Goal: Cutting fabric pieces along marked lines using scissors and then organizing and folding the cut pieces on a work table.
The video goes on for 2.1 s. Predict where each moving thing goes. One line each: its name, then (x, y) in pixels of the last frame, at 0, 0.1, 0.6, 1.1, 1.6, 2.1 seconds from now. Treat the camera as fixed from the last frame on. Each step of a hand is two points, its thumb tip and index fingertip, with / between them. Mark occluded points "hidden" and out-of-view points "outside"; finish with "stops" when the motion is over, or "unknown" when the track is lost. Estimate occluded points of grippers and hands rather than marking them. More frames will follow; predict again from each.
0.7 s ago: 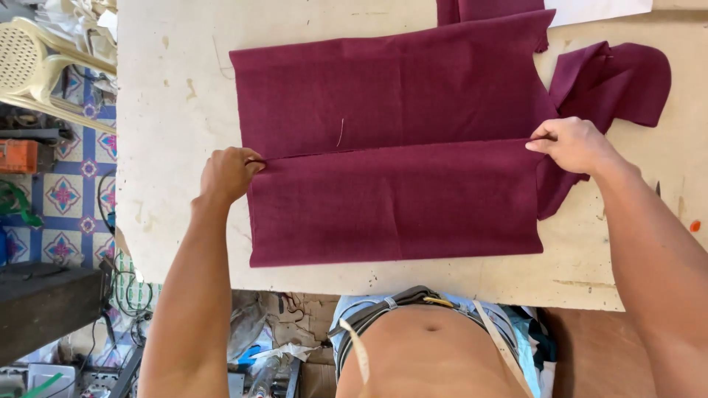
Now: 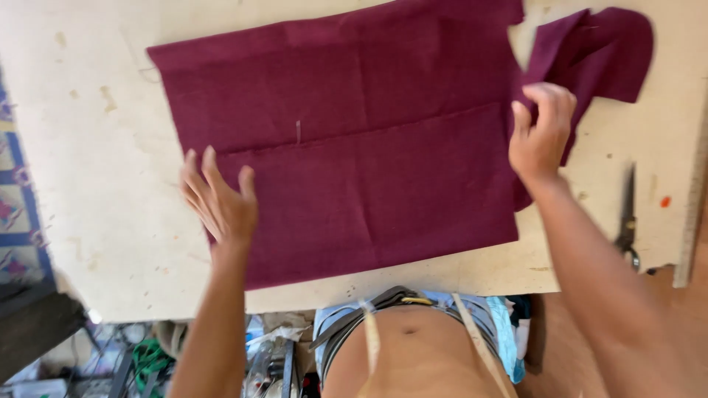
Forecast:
left hand: (246, 169)/(210, 150) (295, 195)/(250, 171) (298, 210)/(258, 185) (339, 239)/(302, 204) (373, 257)/(354, 216) (462, 263)/(456, 251)
right hand: (519, 104)/(525, 94) (548, 130)/(561, 115) (515, 188)/(547, 164) (452, 233)/(477, 192) (570, 225)/(585, 211) (512, 270)/(506, 255)

